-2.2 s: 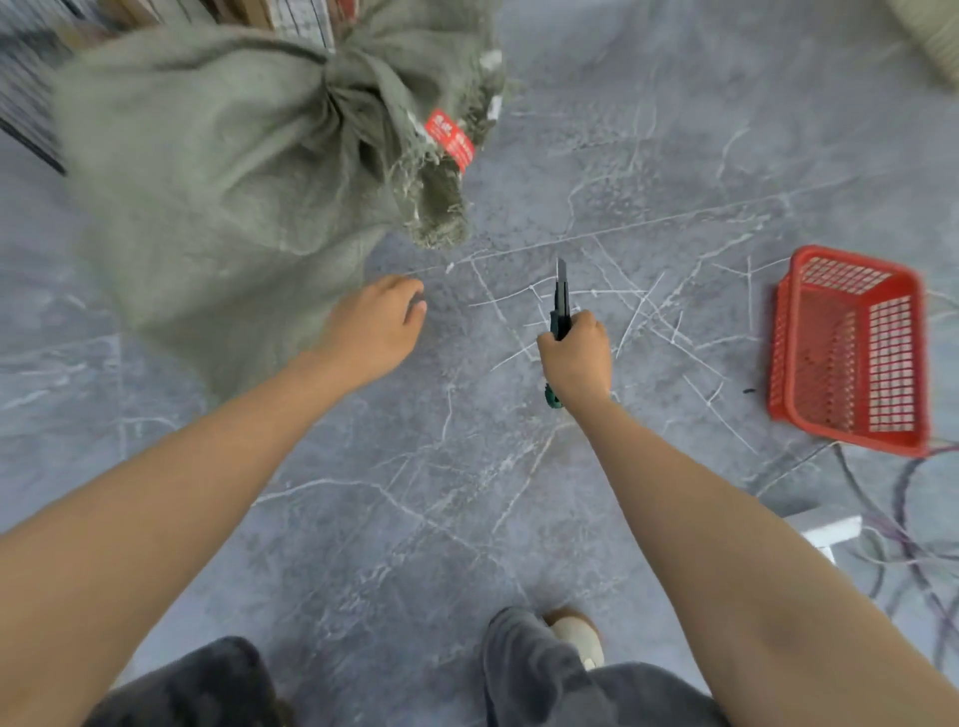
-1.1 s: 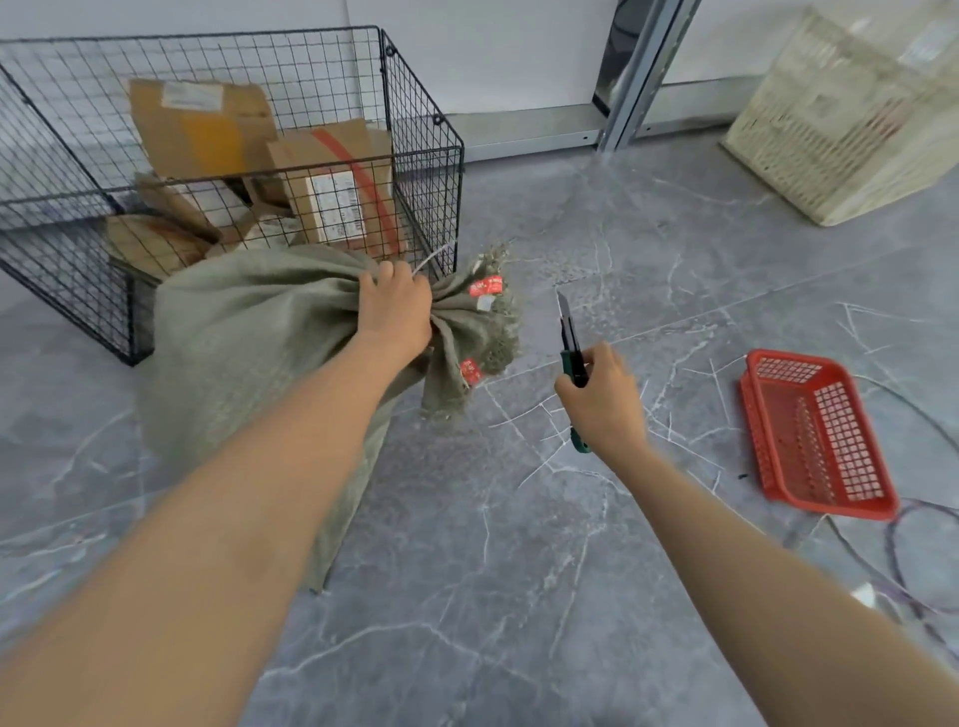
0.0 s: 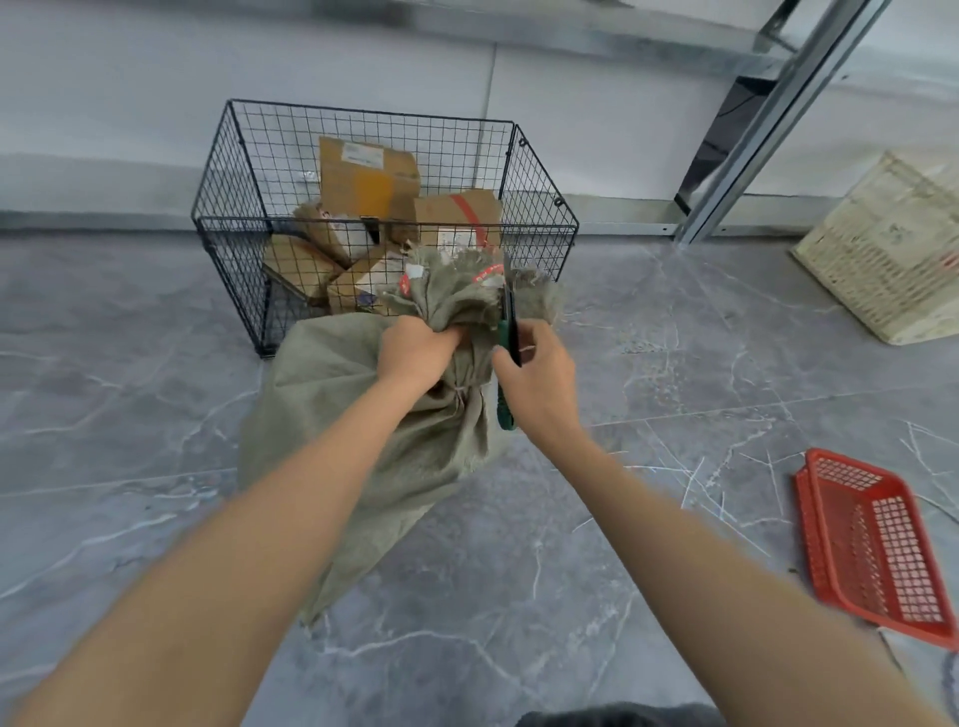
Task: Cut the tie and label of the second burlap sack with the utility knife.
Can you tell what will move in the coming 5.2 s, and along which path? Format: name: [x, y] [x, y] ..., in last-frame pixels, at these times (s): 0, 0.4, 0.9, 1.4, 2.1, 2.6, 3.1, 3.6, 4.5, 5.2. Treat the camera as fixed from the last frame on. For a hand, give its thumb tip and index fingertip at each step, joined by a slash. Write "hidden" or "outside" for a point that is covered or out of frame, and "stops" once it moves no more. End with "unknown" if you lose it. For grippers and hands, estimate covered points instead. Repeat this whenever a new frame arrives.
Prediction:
green burlap sack: [382, 427] [383, 439] [387, 436] [390, 422] [388, 452] [379, 452] [381, 456] [389, 461] [405, 428] [388, 440]
green utility knife: [508, 345] [455, 335] [456, 332] [444, 331] [469, 372] [487, 450] [489, 451] [465, 433] [403, 413] [429, 416]
white zip tie: hidden hidden hidden [416, 356] [408, 382] [398, 383] [401, 386] [393, 368] [361, 338] [359, 337]
left hand: [462, 324]/[450, 349] [440, 371]/[441, 361] [434, 339]/[432, 337] [406, 332]/[404, 330] [405, 366]/[387, 368] [393, 366]/[385, 365] [391, 364]/[385, 363] [380, 364]/[394, 372] [338, 363]/[366, 384] [332, 340]/[346, 361]
right hand: [498, 348]/[500, 333] [449, 330]/[444, 315] [448, 321]/[439, 308] [439, 324]/[414, 313] [455, 364]/[449, 386] [450, 424]/[475, 466] [450, 424]/[475, 467] [444, 407]/[463, 451] [383, 382]/[411, 430] [400, 382]/[412, 426]

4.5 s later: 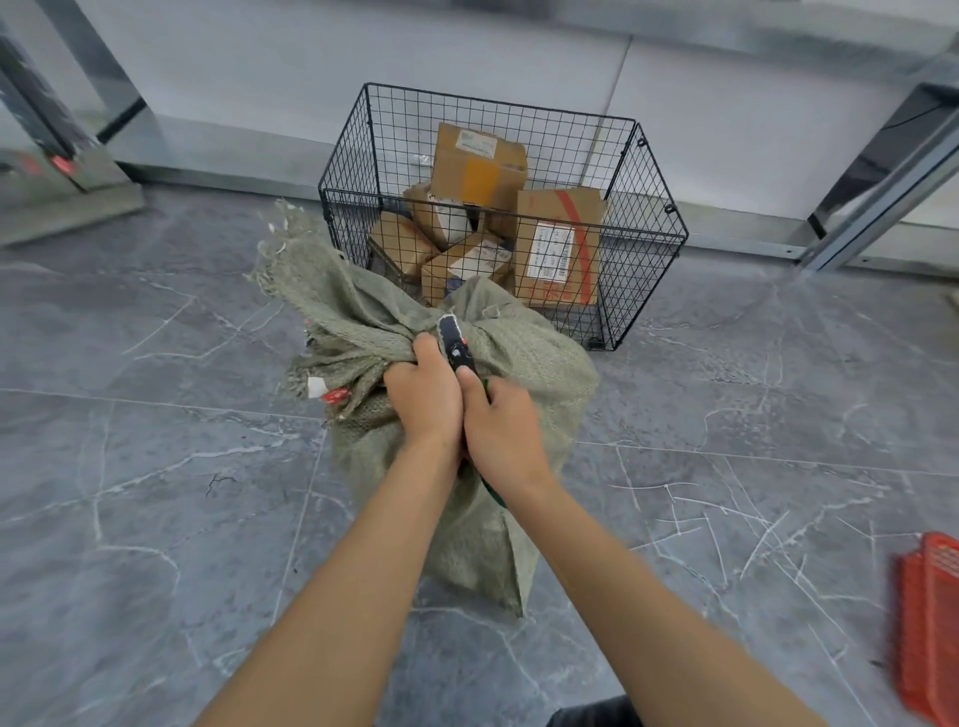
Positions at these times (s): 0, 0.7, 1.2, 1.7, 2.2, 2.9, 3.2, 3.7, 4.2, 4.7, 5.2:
green burlap sack: [472, 412] [454, 421] [466, 423] [463, 427] [459, 424] [468, 435] [469, 434] [456, 433] [445, 432] [459, 436] [458, 432]
green utility knife: [474, 397] [497, 406] [521, 417] [520, 415] [531, 421] [492, 403] [473, 401] [463, 392] [471, 406] [471, 387] [469, 382]
white zip tie: [447, 319] [445, 318] [460, 325] [461, 322] [465, 328] [454, 310] [444, 314] [434, 314] [431, 311] [440, 311] [447, 309]
left hand: [422, 339]/[444, 364] [421, 317]/[430, 339] [437, 318]/[442, 344] [438, 316]/[445, 342] [441, 310]/[442, 340] [430, 322]/[448, 349] [417, 331]/[442, 361] [413, 335]/[435, 359] [401, 307]/[418, 332] [421, 320]/[442, 335] [409, 318]/[434, 338]
right hand: [460, 364]/[478, 415] [476, 368]/[480, 412] [496, 375]/[504, 422] [495, 374]/[501, 421] [501, 377]/[507, 426] [482, 357]/[480, 407] [458, 352]/[471, 405] [447, 348]/[461, 397] [449, 380]/[454, 403] [451, 362]/[461, 390] [453, 357]/[458, 390]

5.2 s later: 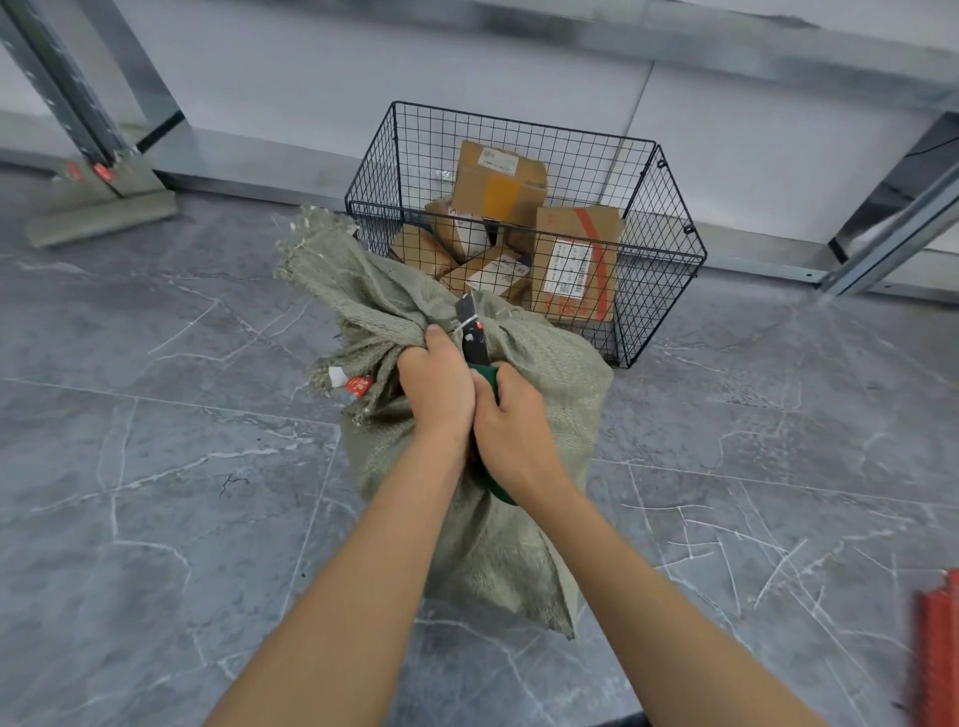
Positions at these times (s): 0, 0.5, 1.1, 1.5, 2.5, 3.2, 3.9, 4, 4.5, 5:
green burlap sack: [472, 442] [469, 437] [475, 430] [487, 417] [507, 418] [516, 407] [616, 446] [625, 453] [644, 456] [642, 455]
green utility knife: [485, 393] [491, 385] [500, 385] [552, 350] [598, 347] [711, 334] [797, 492] [792, 524] [772, 587] [782, 572]
white zip tie: [466, 321] [439, 319] [464, 321] [502, 326] [537, 349] [599, 320] [725, 423] [742, 452] [753, 544] hidden
left hand: [429, 328]/[453, 348] [415, 337]/[442, 347] [438, 313]/[460, 343] [473, 307]/[482, 352] [521, 317]/[521, 343] [503, 326]/[501, 353] [653, 409]/[642, 445] [673, 417]/[654, 453] [679, 411]/[661, 444] [684, 418]/[665, 453]
right hand: [471, 367]/[475, 400] [480, 360]/[482, 391] [488, 360]/[491, 390] [511, 331]/[516, 352] [547, 344]/[552, 355] [660, 310]/[670, 314] [774, 456]/[776, 461] [777, 486]/[771, 488] [759, 557]/[751, 556] [776, 541]/[773, 548]

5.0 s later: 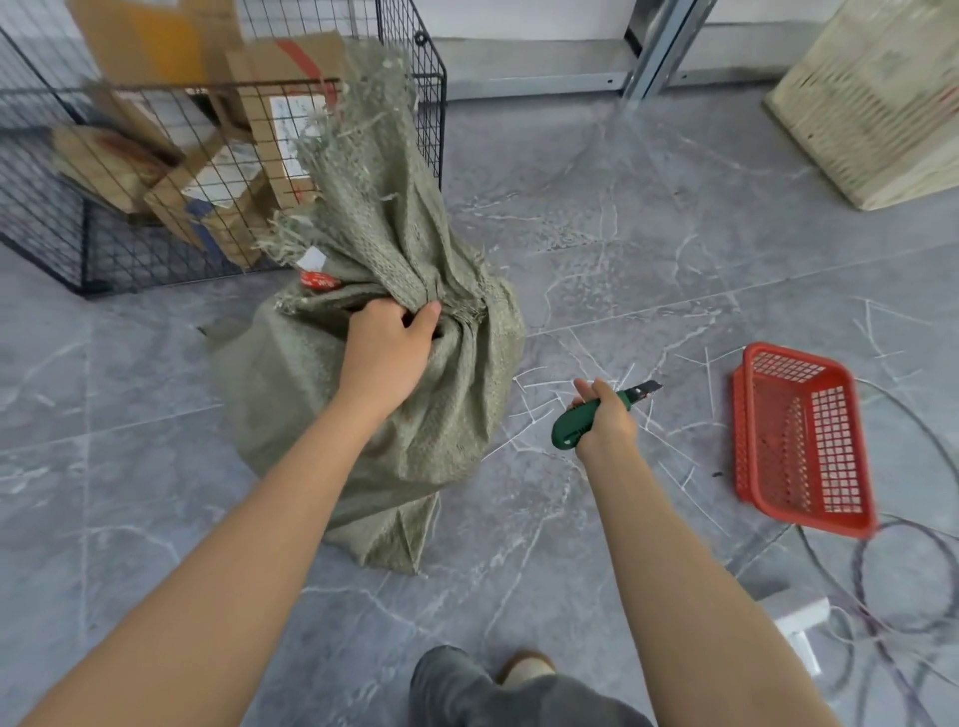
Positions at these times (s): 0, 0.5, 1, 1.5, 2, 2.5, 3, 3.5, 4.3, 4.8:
green burlap sack: [393, 360] [338, 364] [263, 384] [235, 363] [179, 310] [123, 309] [109, 315] [18, 357] outside outside
green utility knife: [599, 411] [494, 279] [338, 196] [382, 135] [367, 54] outside [204, 23] [60, 226] outside [51, 300]
left hand: [433, 297]/[415, 348] [350, 246]/[341, 303] [264, 171]/[264, 217] [113, 82]/[78, 38] outside outside outside outside outside outside
right hand: [589, 383]/[589, 391] [446, 248]/[450, 254] [248, 154]/[263, 140] [329, 95]/[327, 95] [316, 18]/[304, 16] outside [133, 14]/outside outside outside outside

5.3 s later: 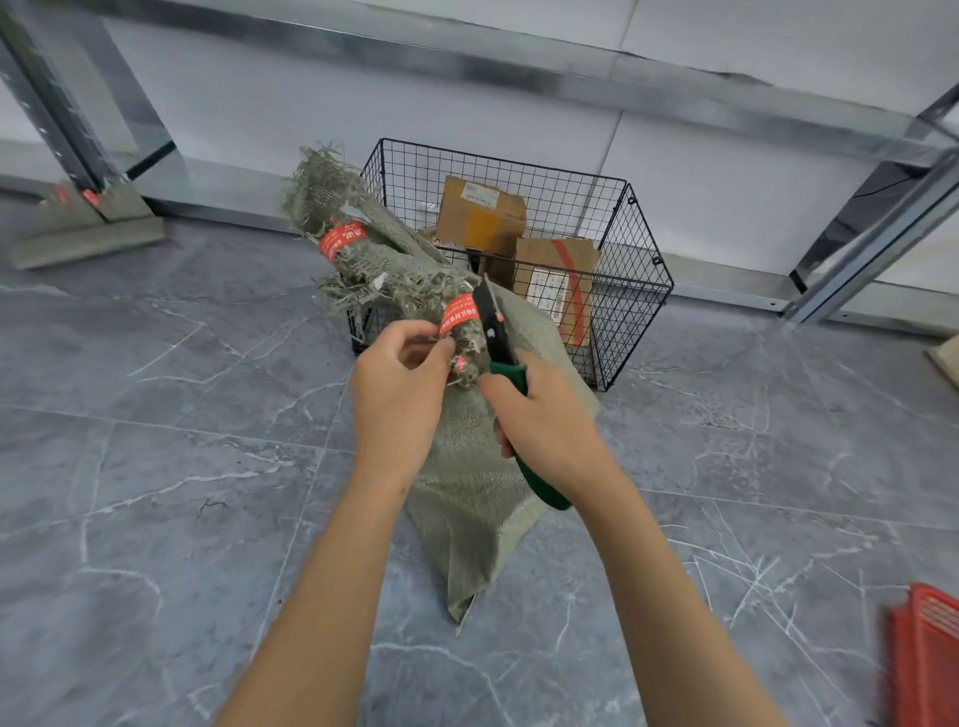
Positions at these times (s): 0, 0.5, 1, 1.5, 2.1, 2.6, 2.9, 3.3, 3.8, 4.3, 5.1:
green burlap sack: [465, 427] [460, 417] [461, 424] [470, 426] [469, 430] [465, 455] [462, 465] [468, 468] [485, 479] [471, 479] [484, 482]
green utility knife: [515, 393] [500, 417] [496, 394] [516, 388] [517, 408] [508, 407] [499, 407] [505, 404] [490, 408] [492, 411] [548, 400]
left hand: [447, 331]/[450, 323] [428, 325]/[432, 316] [441, 341]/[451, 337] [405, 282]/[442, 256] [444, 303]/[462, 317] [481, 301]/[474, 334] [466, 294]/[485, 328] [473, 298]/[489, 335] [459, 304]/[483, 331] [433, 290]/[456, 327] [450, 307]/[481, 318]
right hand: [483, 374]/[489, 392] [472, 410]/[475, 420] [470, 373]/[471, 394] [474, 387]/[484, 402] [481, 393]/[491, 408] [474, 366]/[481, 393] [465, 367]/[467, 393] [478, 361]/[475, 394] [472, 354]/[469, 389] [463, 363]/[459, 398] [502, 369]/[497, 392]

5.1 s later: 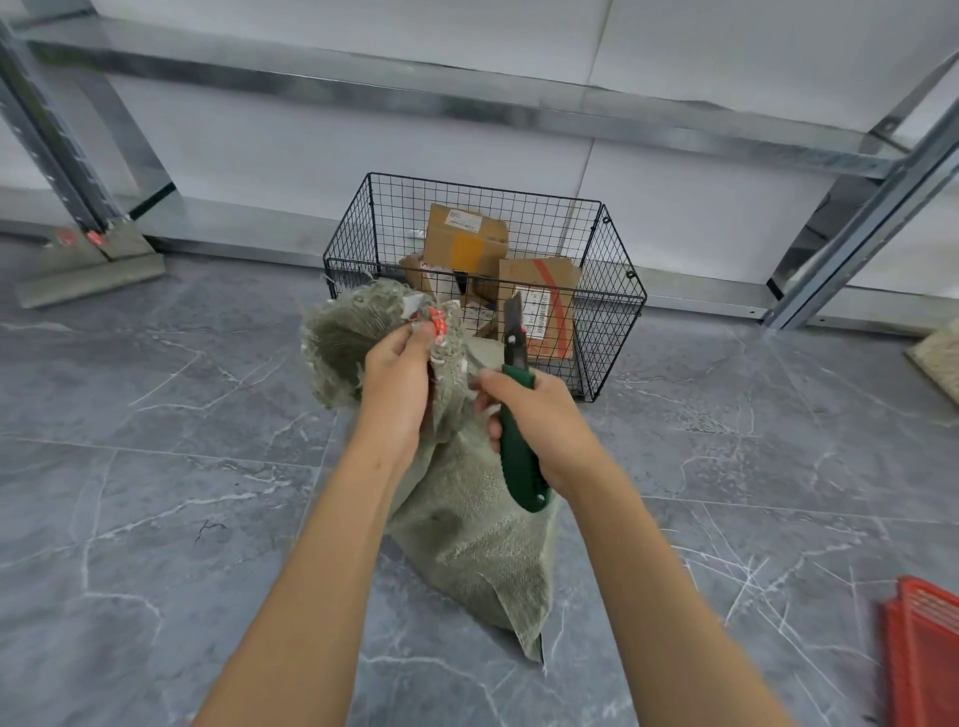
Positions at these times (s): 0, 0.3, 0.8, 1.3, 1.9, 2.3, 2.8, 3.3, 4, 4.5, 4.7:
green burlap sack: [462, 480] [460, 480] [459, 469] [461, 458] [467, 465] [464, 459] [466, 473] [451, 460] [430, 462] stops
green utility knife: [518, 402] [507, 383] [547, 372] [565, 371] [560, 390] [560, 386] [548, 373] [533, 346] [492, 347] [476, 356] [477, 340]
left hand: [425, 321]/[453, 329] [441, 331]/[462, 322] [415, 359]/[452, 322] [407, 353]/[426, 340] [407, 324]/[430, 332] [419, 329]/[440, 312] [432, 391]/[419, 395] [360, 356]/[370, 378] [336, 336]/[319, 368] [364, 324]/[355, 294] [356, 319]/[357, 326]
right hand: [475, 376]/[471, 397] [469, 345]/[468, 346] [513, 337]/[520, 335] [539, 329]/[545, 329] [531, 362]/[522, 359] [508, 344]/[505, 374] [493, 338]/[493, 350] [487, 314]/[501, 321] [470, 341]/[474, 335] [443, 344]/[444, 341] [450, 316]/[454, 309]

